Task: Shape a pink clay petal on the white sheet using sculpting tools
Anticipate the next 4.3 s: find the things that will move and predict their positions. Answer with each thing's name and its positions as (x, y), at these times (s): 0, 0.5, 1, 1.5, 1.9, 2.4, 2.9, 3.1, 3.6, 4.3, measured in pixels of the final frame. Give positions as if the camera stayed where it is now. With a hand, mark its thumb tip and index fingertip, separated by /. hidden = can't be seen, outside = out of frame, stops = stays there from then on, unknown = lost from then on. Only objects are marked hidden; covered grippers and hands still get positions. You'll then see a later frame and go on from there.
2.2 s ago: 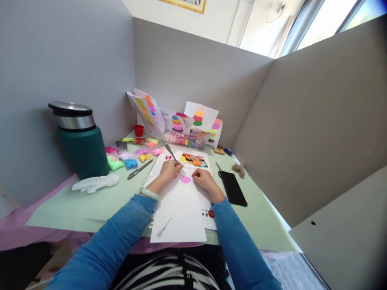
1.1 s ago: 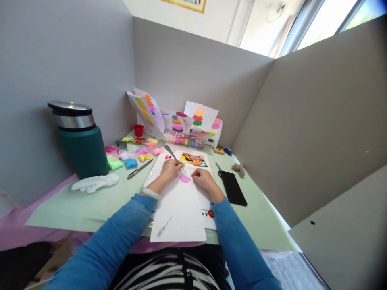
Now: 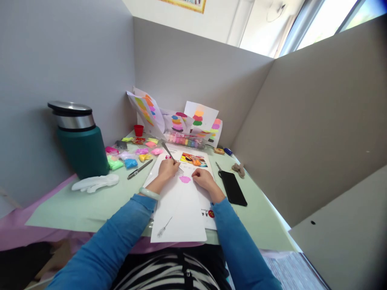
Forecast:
metal fork: (172, 157) (175, 159) (175, 160) (175, 160) (175, 160) (175, 160) (177, 160) (179, 161) (179, 161) (172, 160)
left hand: (179, 163)/(177, 168) (181, 166)/(180, 170) (181, 166)/(180, 169) (182, 165)/(180, 171) (181, 167)/(180, 172) (182, 167)/(181, 174) (184, 168)/(183, 174) (184, 169)/(183, 175) (184, 169)/(183, 175) (177, 166)/(176, 172)

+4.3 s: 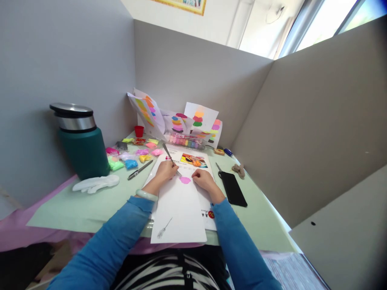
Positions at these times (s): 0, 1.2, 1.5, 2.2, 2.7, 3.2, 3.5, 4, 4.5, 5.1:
left hand: (177, 166)/(176, 173) (177, 168)/(175, 175) (178, 169)/(176, 175) (177, 168)/(176, 174) (176, 167)/(175, 173) (177, 169)/(175, 175) (184, 172)/(182, 176) (185, 173)/(184, 176) (184, 172)/(183, 176) (181, 170)/(180, 175)

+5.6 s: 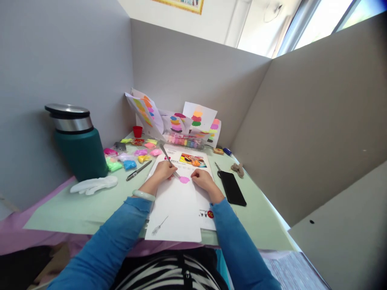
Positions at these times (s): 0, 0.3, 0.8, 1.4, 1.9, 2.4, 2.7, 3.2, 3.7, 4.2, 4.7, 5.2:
metal fork: (169, 161) (173, 157) (196, 164) (205, 165) (201, 166) (204, 166) (202, 166) (203, 166) (203, 166) (206, 166) (201, 165) (196, 163)
left hand: (176, 169)/(175, 174) (178, 160)/(180, 166) (190, 173)/(187, 179) (175, 173)/(175, 172) stops
right hand: (195, 179)/(192, 178) (194, 175)/(192, 175) (194, 164)/(194, 168) (197, 165)/(194, 169) (193, 169)/(190, 174) (198, 168)/(194, 173) (194, 169)/(191, 174) (198, 168)/(194, 173) (198, 168)/(194, 173) (199, 166)/(195, 170) (193, 167)/(195, 167) (189, 172)/(189, 173)

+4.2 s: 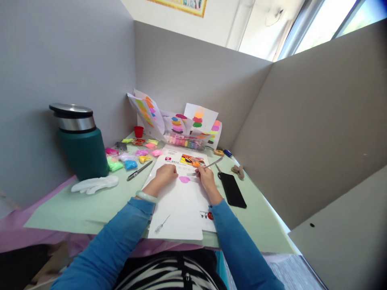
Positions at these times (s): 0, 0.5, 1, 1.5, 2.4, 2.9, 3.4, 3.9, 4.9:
metal fork: (207, 167) (202, 167) (197, 164) (195, 162) (196, 163) (199, 162) (200, 161) (198, 162) (192, 162)
right hand: (200, 167)/(196, 171) (194, 168)/(196, 168) (190, 173)/(190, 174) (189, 171)/(189, 172) (190, 173)/(188, 173) (192, 170)/(191, 171) (194, 170)/(193, 172) (193, 171)/(192, 173) (186, 171)/(185, 174)

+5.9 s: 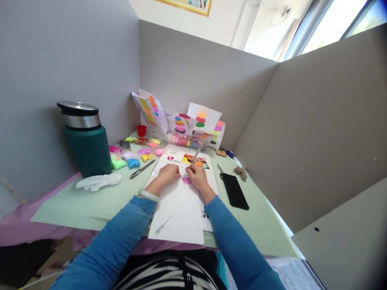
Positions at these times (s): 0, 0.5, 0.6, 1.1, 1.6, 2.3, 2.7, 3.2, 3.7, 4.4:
metal fork: (194, 161) (193, 161) (194, 161) (196, 163) (197, 163) (202, 163) (199, 164) (198, 164) (201, 163) (203, 163)
right hand: (188, 169)/(186, 172) (188, 170)/(186, 172) (189, 169)/(187, 171) (190, 172)/(189, 174) (191, 172)/(189, 174) (197, 171)/(195, 174) (192, 172)/(191, 175) (192, 172)/(190, 174) (194, 170)/(193, 173) (197, 170)/(196, 173)

